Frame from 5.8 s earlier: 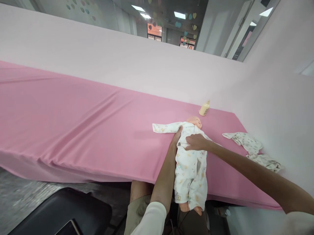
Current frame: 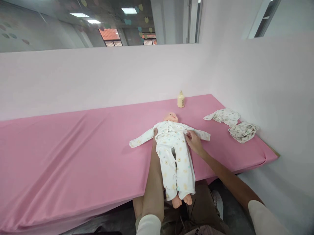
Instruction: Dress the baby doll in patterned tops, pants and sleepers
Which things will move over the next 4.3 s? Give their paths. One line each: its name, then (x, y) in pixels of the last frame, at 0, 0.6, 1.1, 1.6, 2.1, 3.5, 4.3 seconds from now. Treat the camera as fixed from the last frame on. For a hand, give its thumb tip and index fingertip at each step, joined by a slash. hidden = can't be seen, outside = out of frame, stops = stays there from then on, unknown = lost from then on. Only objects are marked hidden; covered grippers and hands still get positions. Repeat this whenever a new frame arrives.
white patterned baby top: (170, 129) (170, 129) (172, 131) (172, 132) (173, 133) (172, 137) (173, 136)
white patterned baby pants: (176, 164) (179, 166) (181, 173) stops
right hand: (186, 136)/(185, 133) (188, 139)/(188, 141) (180, 135)/(178, 137) (175, 139)/(172, 141) (178, 144)/(175, 143) (190, 153)/(189, 157) (174, 145)/(173, 150)

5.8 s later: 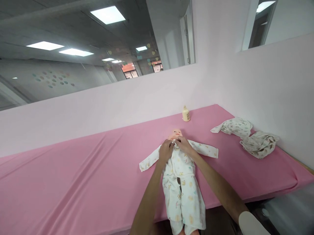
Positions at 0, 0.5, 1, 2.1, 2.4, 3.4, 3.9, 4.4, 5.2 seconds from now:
left hand: (173, 142)/(175, 145) (169, 144)/(171, 146) (169, 149)/(170, 149) (166, 150)/(167, 149) (169, 157)/(173, 153) (171, 159)/(173, 155) (169, 160)/(174, 157) (157, 155)/(157, 162) (157, 144)/(155, 150)
right hand: (176, 140)/(177, 144) (173, 146)/(174, 147) (175, 149)/(172, 149) (179, 145)/(181, 146) (175, 157)/(174, 156) (177, 154)/(178, 156) (178, 158)/(180, 160) (186, 149)/(189, 152) (170, 149)/(168, 146)

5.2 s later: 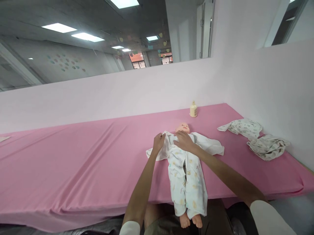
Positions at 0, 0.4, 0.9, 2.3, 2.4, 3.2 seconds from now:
left hand: (164, 134)/(162, 140) (163, 141)/(159, 145) (156, 149)/(156, 152) (156, 153)/(155, 148) (155, 153)/(155, 147) (198, 142)/(201, 138)
right hand: (177, 140)/(175, 137) (170, 149)/(167, 142) (174, 143)/(171, 138) (157, 150)/(154, 148) (157, 151)/(154, 149) (225, 144)/(224, 147)

